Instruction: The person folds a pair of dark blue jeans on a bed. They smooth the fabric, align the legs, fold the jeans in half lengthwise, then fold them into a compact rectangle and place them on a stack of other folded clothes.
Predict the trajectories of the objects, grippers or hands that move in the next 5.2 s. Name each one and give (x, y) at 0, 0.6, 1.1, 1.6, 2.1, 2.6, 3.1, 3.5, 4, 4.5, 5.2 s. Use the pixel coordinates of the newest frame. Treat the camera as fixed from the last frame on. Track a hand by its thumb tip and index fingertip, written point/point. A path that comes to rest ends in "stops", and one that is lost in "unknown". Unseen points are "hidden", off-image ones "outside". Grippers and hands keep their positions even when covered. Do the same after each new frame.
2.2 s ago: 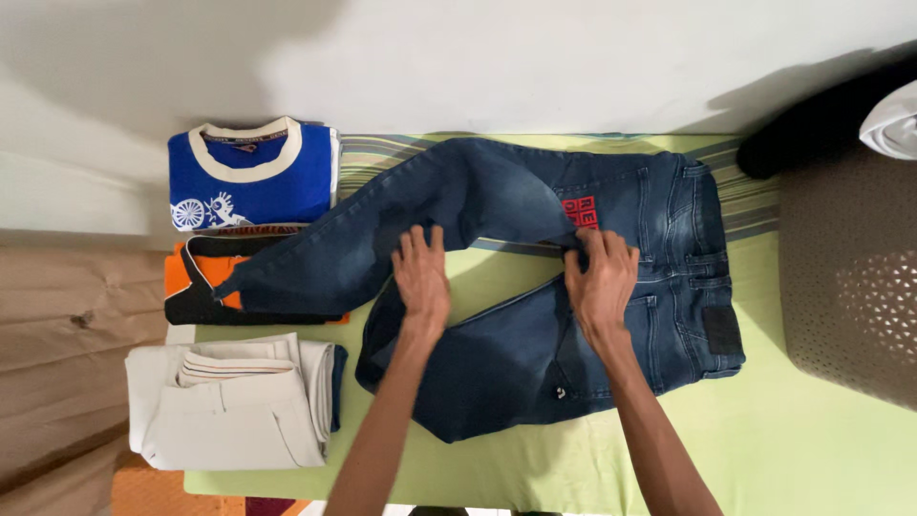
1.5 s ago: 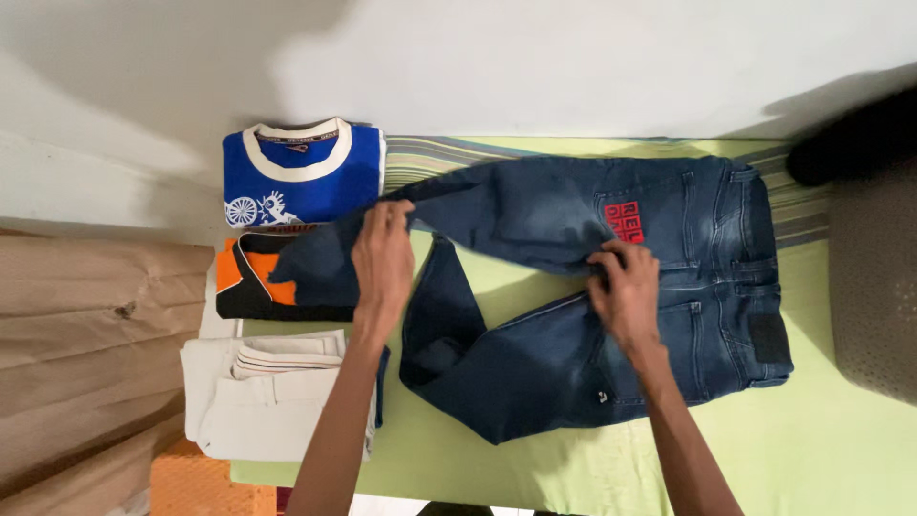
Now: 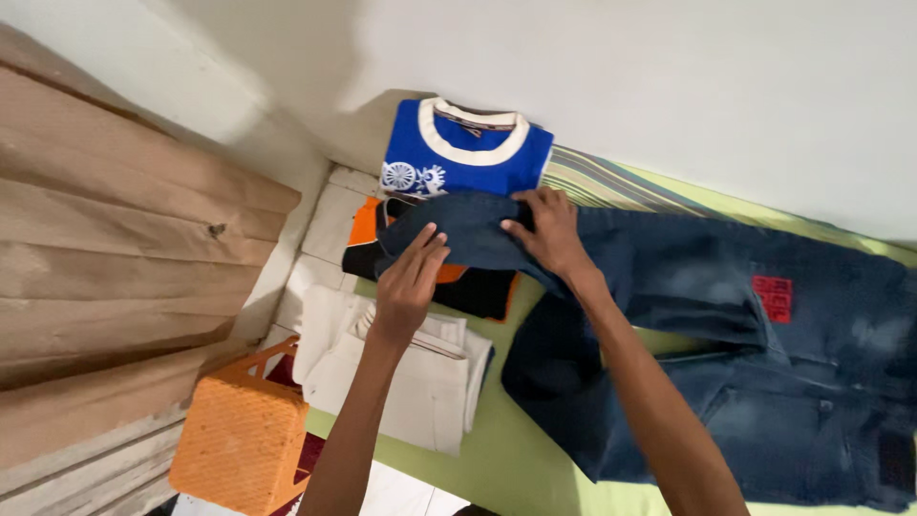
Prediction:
dark blue jeans: (716, 318) (694, 312) (687, 301) (685, 298) (672, 304) (709, 314) (706, 327) (686, 327) (674, 322) (699, 329) (699, 335)
left hand: (436, 257)/(441, 248) (399, 254)/(386, 239) (395, 214)/(395, 210) (379, 191)/(350, 182) (492, 256)/(499, 227) (509, 250)/(525, 236) (527, 253)/(543, 233) (623, 308)/(637, 272) (693, 372)/(677, 347) (719, 377)/(697, 360) (724, 379)/(706, 371)
right hand: (506, 221)/(517, 198) (524, 202)/(535, 187) (466, 191)/(475, 177) (490, 163)/(498, 138) (674, 314)/(695, 285) (731, 346)/(736, 314) (728, 351)/(735, 328) (766, 353)/(793, 325) (855, 420)/(916, 421) (866, 443)/outside (753, 386)/(749, 361)

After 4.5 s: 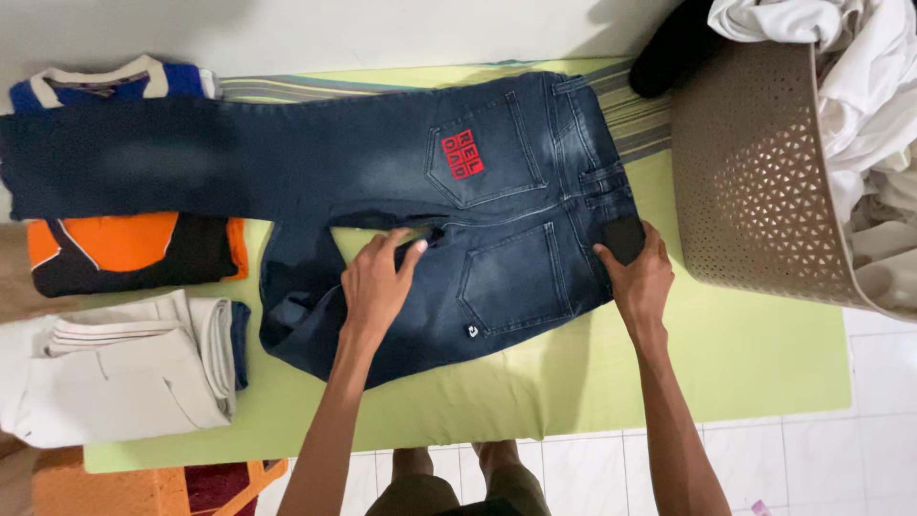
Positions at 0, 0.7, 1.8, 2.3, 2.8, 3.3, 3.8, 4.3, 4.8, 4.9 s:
dark blue jeans: (401, 209) (403, 215) (389, 209) (373, 207) (357, 216) (357, 229) (333, 223) (289, 220) (288, 229) (286, 227)
left hand: (420, 246)/(407, 239) (452, 246)/(442, 245) (353, 291)/(337, 286) (327, 323)/(304, 294) (343, 283)/(327, 264) (330, 304)/(318, 272) (271, 266)/(278, 260) (157, 301)/(132, 290) (77, 299)/(65, 291) (87, 288)/(70, 278)
right hand: (596, 247)/(644, 222) (458, 241)/(441, 220) (426, 232)/(416, 216) (380, 268)/(386, 253) (397, 268)/(393, 226) (427, 247)/(438, 249) (356, 278)/(353, 245) (292, 272)/(291, 249) (136, 312)/(154, 291) (128, 299)/(147, 286)

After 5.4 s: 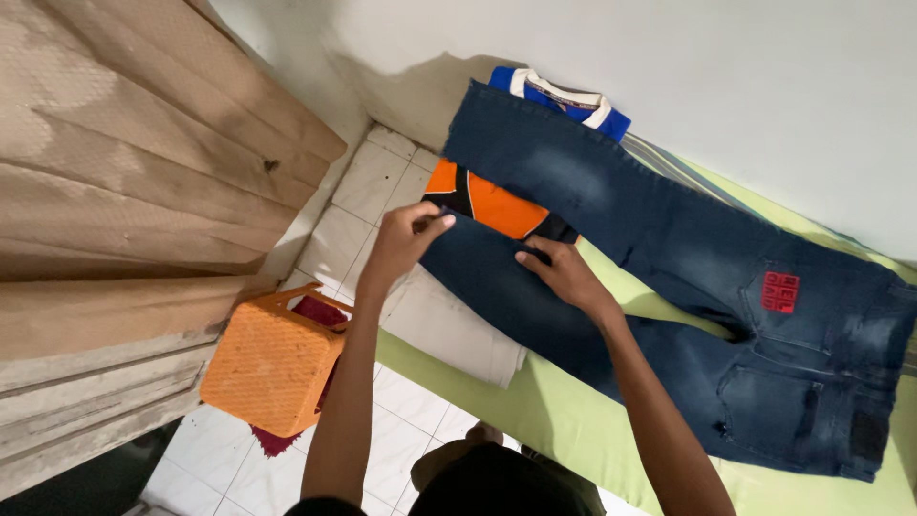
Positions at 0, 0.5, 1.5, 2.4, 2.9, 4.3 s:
dark blue jeans: (695, 301) (696, 298) (704, 306) (713, 307) (728, 294) (800, 302)
left hand: (450, 221)/(440, 232) (442, 234)/(432, 230) (497, 260)/(503, 231) (576, 284)/(576, 271) (700, 335)/(708, 305) (820, 348)/(831, 338)
right hand: (519, 256)/(522, 256) (495, 245)/(500, 241) (593, 294)/(595, 296) (726, 332)/(740, 320) (763, 358)/(771, 344) outside

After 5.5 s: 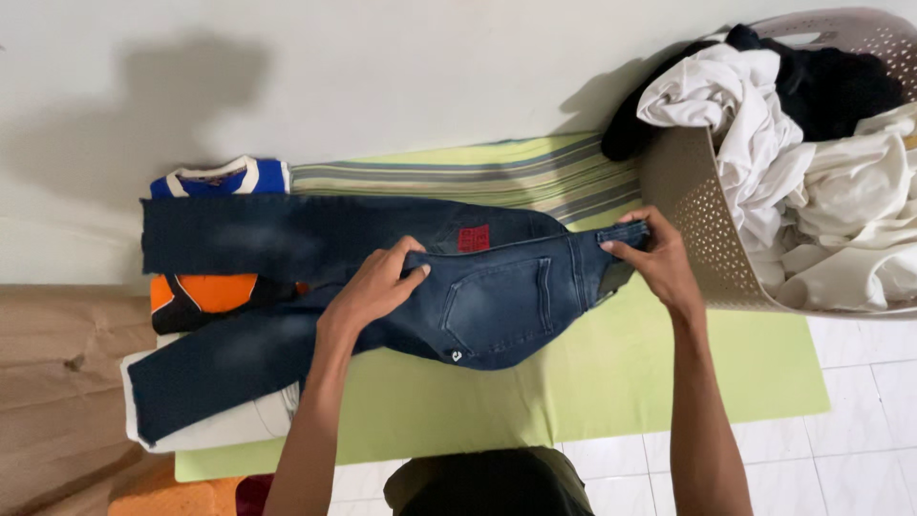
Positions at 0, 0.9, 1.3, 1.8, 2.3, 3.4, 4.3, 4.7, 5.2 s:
dark blue jeans: (408, 287) (419, 261) (409, 277) (405, 275) (402, 270) (387, 261) (390, 242) (417, 210) (422, 204)
left hand: (427, 269)/(418, 255) (438, 214)/(431, 203) (435, 238)/(431, 227) (499, 254)/(490, 229) (496, 256)/(506, 236) (364, 326)/(362, 302) (162, 256)/(144, 220) (220, 172)/(206, 158) (343, 236)/(338, 228)
right hand: (606, 247)/(621, 226) (574, 224)/(597, 197) (594, 254)/(603, 247) (577, 236)/(600, 228) (591, 217)/(585, 218) (582, 195)/(583, 180) (604, 177)/(618, 158) (569, 154)/(585, 138) (552, 221)/(579, 208)

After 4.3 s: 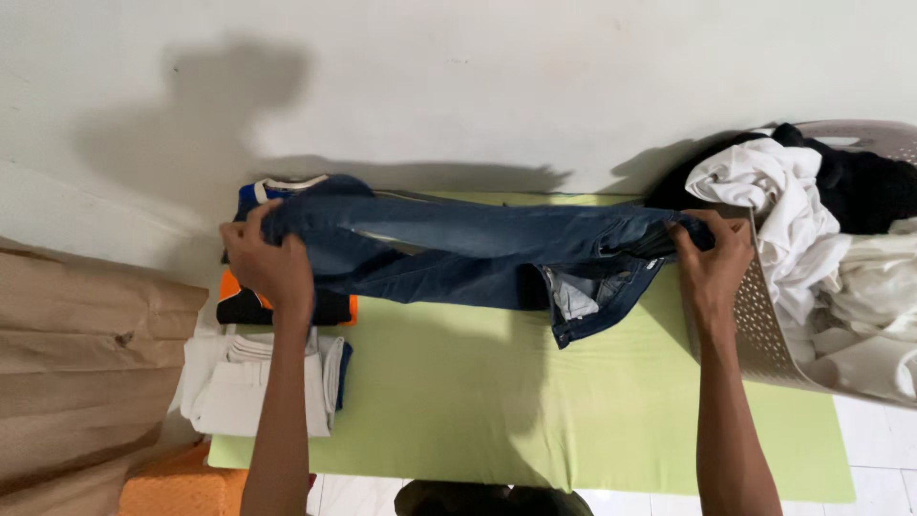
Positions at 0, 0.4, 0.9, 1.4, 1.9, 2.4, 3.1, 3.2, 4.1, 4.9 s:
dark blue jeans: (480, 255) (492, 235) (486, 234) (483, 233) (504, 257) (506, 255) (501, 260) (499, 261) (506, 252) (488, 251)
left hand: (286, 238)/(282, 206) (331, 179)/(324, 165) (415, 251)/(411, 243) (428, 280)/(428, 271) (443, 317)/(440, 291) (498, 298)/(497, 280) (607, 265)/(606, 258) (611, 268)/(605, 263) (591, 267)/(591, 254) (528, 265)/(534, 251)
right hand: (673, 227)/(688, 213) (632, 207)/(648, 196) (601, 267)/(627, 259) (608, 277)/(624, 278) (638, 315)/(651, 310) (621, 294)/(630, 279) (614, 272)/(620, 268) (613, 271)/(618, 266) (616, 269)/(615, 258) (544, 263)/(546, 258)

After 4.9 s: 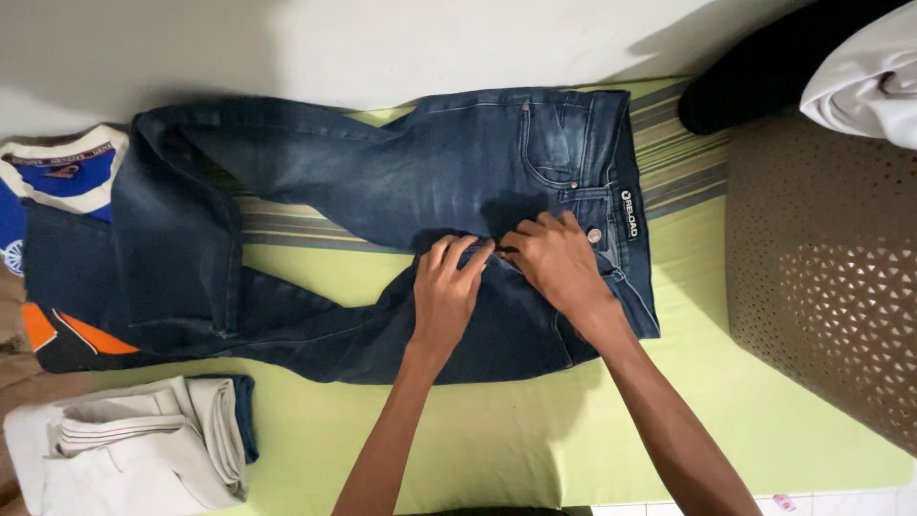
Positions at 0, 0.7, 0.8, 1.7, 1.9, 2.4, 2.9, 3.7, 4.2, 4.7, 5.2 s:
left hand: (481, 267)/(487, 245) (483, 262)/(485, 251) (484, 262)/(484, 251) (588, 261)/(590, 245) (590, 251)/(586, 240) (592, 252)/(586, 234) (588, 247)/(588, 237) (590, 237)/(588, 207) (590, 247)/(595, 229) (599, 241)/(584, 239) (600, 249)/(595, 238)
right hand: (507, 257)/(510, 247) (541, 256)/(552, 259) (574, 250)/(583, 254) (596, 266)/(604, 254) (605, 253)/(612, 241) (603, 251)/(608, 230) (603, 248)/(613, 232) (614, 244)/(618, 234) (612, 246)/(614, 244) stops

